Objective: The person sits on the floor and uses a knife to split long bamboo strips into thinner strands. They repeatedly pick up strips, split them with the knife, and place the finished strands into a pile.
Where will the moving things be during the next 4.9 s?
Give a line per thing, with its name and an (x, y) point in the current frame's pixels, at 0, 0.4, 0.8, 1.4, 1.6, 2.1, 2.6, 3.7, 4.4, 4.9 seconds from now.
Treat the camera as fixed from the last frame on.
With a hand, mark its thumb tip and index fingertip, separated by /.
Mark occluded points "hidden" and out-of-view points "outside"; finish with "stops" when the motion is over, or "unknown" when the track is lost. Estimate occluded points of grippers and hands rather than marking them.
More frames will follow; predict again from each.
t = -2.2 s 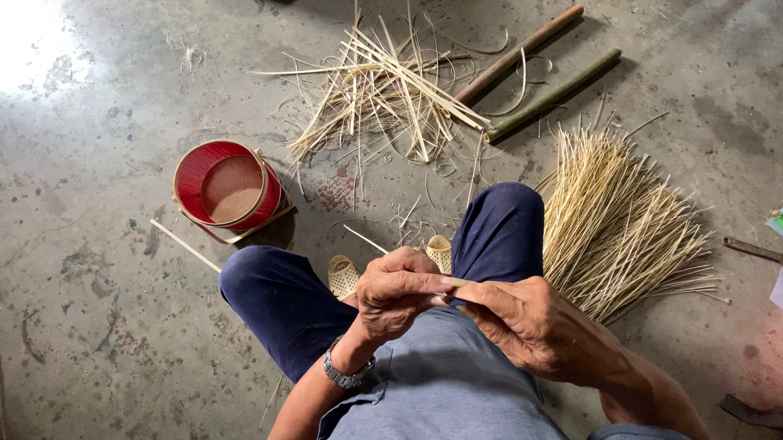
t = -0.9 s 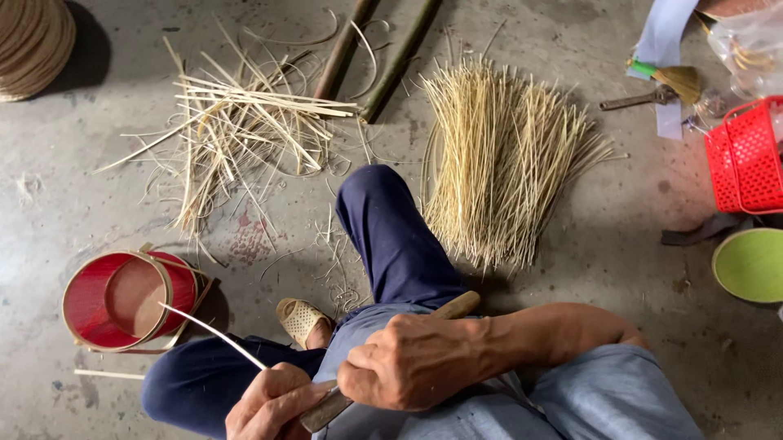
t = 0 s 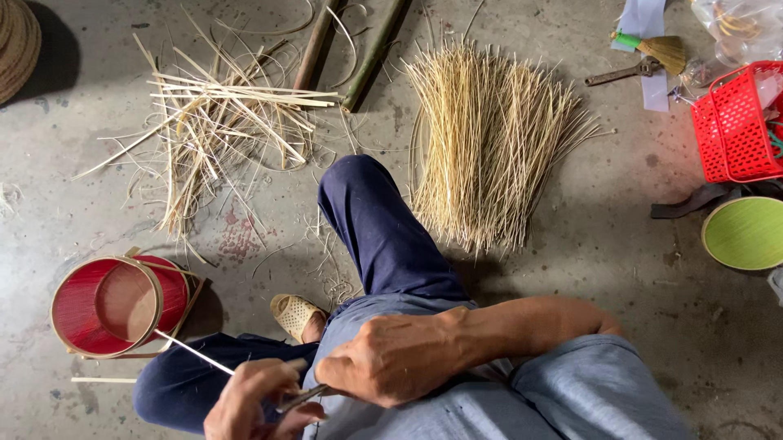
knife with wooden handle: (312, 394) (291, 398) (270, 374) (273, 346) (288, 334) (319, 320) (323, 298) (326, 291) (303, 294) (298, 280)
thin bamboo strip: (214, 363) (164, 373) (117, 417) (190, 363) (210, 348) (224, 360) (259, 333) (263, 306) (236, 306) (248, 302)
left hand: (317, 408)/(291, 369) (289, 391)/(206, 353) (256, 372)/(160, 340) (224, 370)/(140, 356) (229, 365)/(197, 372) (211, 367)/(189, 372) (264, 312)/(248, 311) (254, 309)/(253, 307) (228, 310)/(225, 309) (230, 319)/(236, 321)
right hand: (347, 395)/(343, 380) (322, 398)/(277, 392) (280, 392)/(247, 381) (266, 367)/(241, 365) (262, 354)/(240, 361) (281, 320)/(255, 328) (286, 302)/(263, 291) (293, 288)/(285, 282) (258, 295)/(249, 298) (265, 294)/(255, 291)

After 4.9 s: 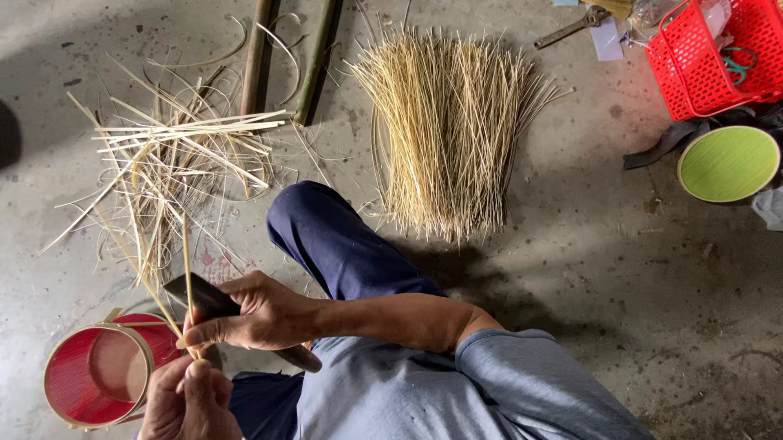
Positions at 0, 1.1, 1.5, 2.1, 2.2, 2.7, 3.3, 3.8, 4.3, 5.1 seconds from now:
knife with wooden handle: (235, 318) (246, 325) (256, 348) (256, 348) (258, 346) (245, 349) (218, 397) (207, 398) (212, 393) (214, 418)
thin bamboo strip: (193, 350) (196, 368) (216, 361) (224, 384) (220, 394) (210, 381) (200, 426) (199, 439) outside outside
left hand: (184, 370)/(195, 368) (170, 374)/(191, 367) (211, 381)/(212, 371) (211, 401)/(230, 390) (185, 419)/(199, 404) (217, 392)/(227, 381) (206, 432)/(217, 423) outside/(206, 433) outside outside/(246, 432)
right hand: (199, 341)/(191, 340) (204, 344)/(201, 350) (215, 369)/(211, 366) (226, 352)/(222, 358) (225, 345)/(219, 352) (211, 371)/(207, 372) (188, 418)/(186, 421) (186, 419)/(184, 425) (195, 412)/(191, 418) outside

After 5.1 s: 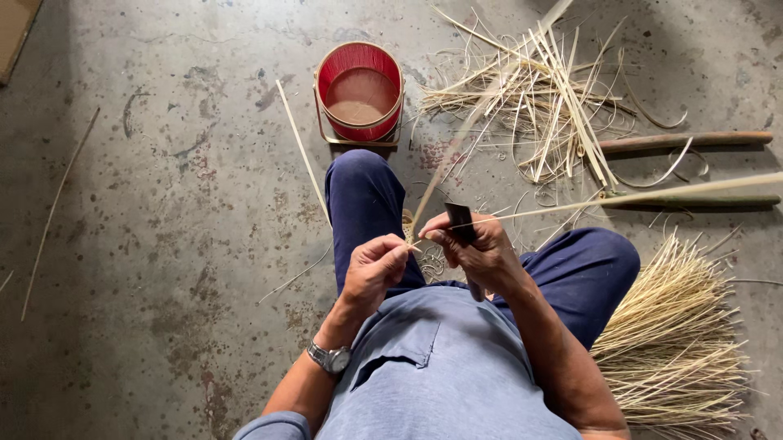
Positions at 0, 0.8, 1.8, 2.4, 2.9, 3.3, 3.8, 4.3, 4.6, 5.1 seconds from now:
knife with wooden handle: (467, 244) (494, 243) (509, 240) (503, 245) (503, 243) (490, 245) (490, 247) (531, 239) (521, 252) (529, 254)
thin bamboo strip: (415, 241) (441, 226) (448, 229) (450, 225) (448, 228) (444, 228) (439, 239) (412, 180) (444, 187) (500, 223)
left hand: (402, 247)/(411, 250) (425, 229)/(435, 232) (425, 220)/(438, 218) (426, 219)/(443, 221) (421, 214)/(441, 217) (431, 220)/(449, 217) (422, 220)/(440, 216) (418, 212)/(434, 209) (453, 202)/(466, 194) (499, 254)/(506, 242)
right hand: (434, 235)/(424, 235) (467, 222)/(459, 223) (490, 217)/(479, 219) (484, 223)/(469, 221) (483, 219)/(467, 222) (471, 220)/(460, 224) (472, 223)/(464, 225) (520, 211)/(509, 212) (500, 217)/(493, 219) (514, 214)/(506, 217)

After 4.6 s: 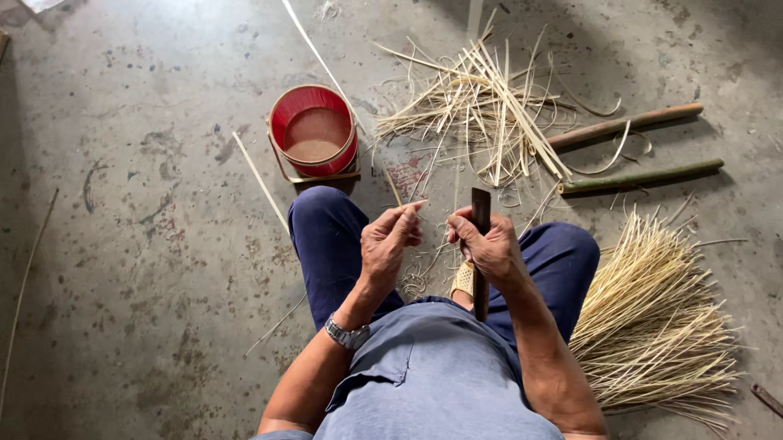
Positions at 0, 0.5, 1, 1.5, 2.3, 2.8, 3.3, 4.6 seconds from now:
knife with wooden handle: (481, 251) (492, 251) (509, 260) (514, 314) (547, 370) (572, 376) (652, 354) (574, 314)
thin bamboo strip: (398, 202) (460, 226) (483, 223) (436, 229) (447, 253) (501, 270) (715, 291) hidden
left hand: (409, 214)/(420, 204) (465, 256)/(471, 242) (459, 235)/(476, 227) (370, 120)/(383, 111) (377, 114)/(377, 111) (408, 105)/(420, 105) (394, 158)/(393, 151) (513, 260)/(530, 253)
right hand: (455, 221)/(450, 224) (471, 214)/(465, 219) (486, 229)/(483, 230) (488, 310)/(488, 316) (517, 360)/(515, 362) (547, 358)/(544, 357) (660, 315)/(652, 320) (568, 284)/(535, 284)

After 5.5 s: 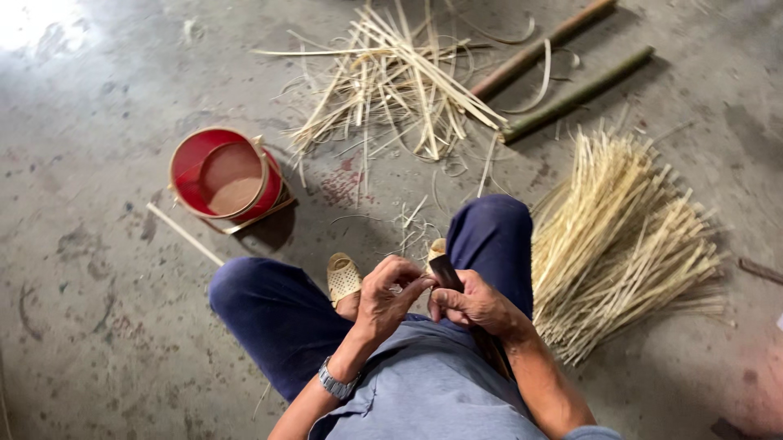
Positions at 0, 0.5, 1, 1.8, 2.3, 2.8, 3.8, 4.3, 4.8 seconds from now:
knife with wooden handle: (467, 312) (455, 301) (465, 303) (454, 284) (461, 292) (409, 297) (567, 248) (475, 314) (451, 332)
wide flat bamboo strip: (190, 238) (190, 238) (215, 279) (215, 284) (17, 322) (184, 301) (369, 277) (292, 332) (266, 366)
left hand: (428, 282)/(423, 271) (382, 278)/(375, 272) (230, 281)/(219, 284) (262, 308)/(258, 310) (153, 301)/(149, 300) (281, 294)/(277, 284) (138, 321)/(135, 317) (342, 378)/(311, 347) (358, 360)/(351, 346)
right hand: (438, 294)/(430, 299) (426, 284)/(416, 286) (444, 291)/(441, 292) (437, 284)/(438, 287) (433, 282)/(438, 242) (374, 276)/(363, 270) (549, 253)/(551, 256) (451, 293)/(450, 293) (442, 338)/(420, 300)

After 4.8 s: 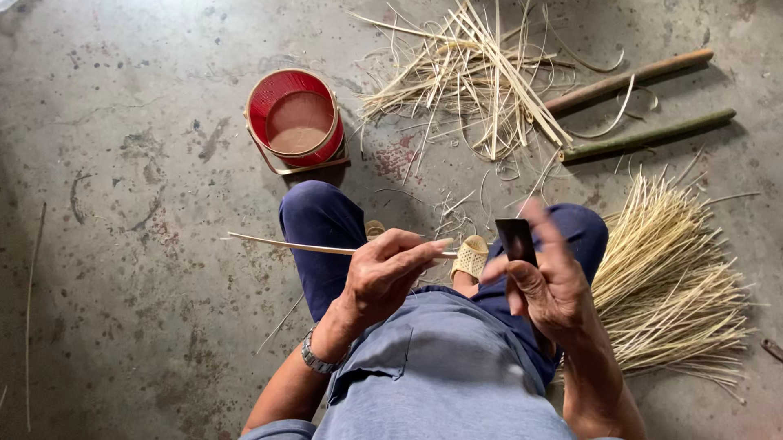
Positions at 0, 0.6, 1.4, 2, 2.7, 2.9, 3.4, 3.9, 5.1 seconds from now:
knife with wooden handle: (524, 266) (474, 289) (456, 296) (452, 325) (483, 297) (490, 286) (454, 281) (464, 273) (448, 265)
wide flat bamboo strip: (343, 251) (342, 256) (340, 260) (341, 255) (361, 276) (377, 282) (400, 281) (431, 277) (480, 256)
left hand: (434, 264)/(441, 244) (433, 290)/(436, 260) (438, 300)/(438, 270) (435, 318)/(439, 292) (407, 301)/(410, 261) (407, 290)/(405, 268) (434, 291)/(435, 264) (408, 290)/(413, 266) (407, 287)/(411, 268)
right hand: (514, 269)/(500, 233) (465, 301)/(451, 270) (461, 308)/(443, 282) (463, 323)/(446, 297) (478, 308)/(467, 298) (483, 293)/(474, 292) (465, 301)/(452, 284) (475, 300)/(462, 280) (463, 290)/(455, 284)

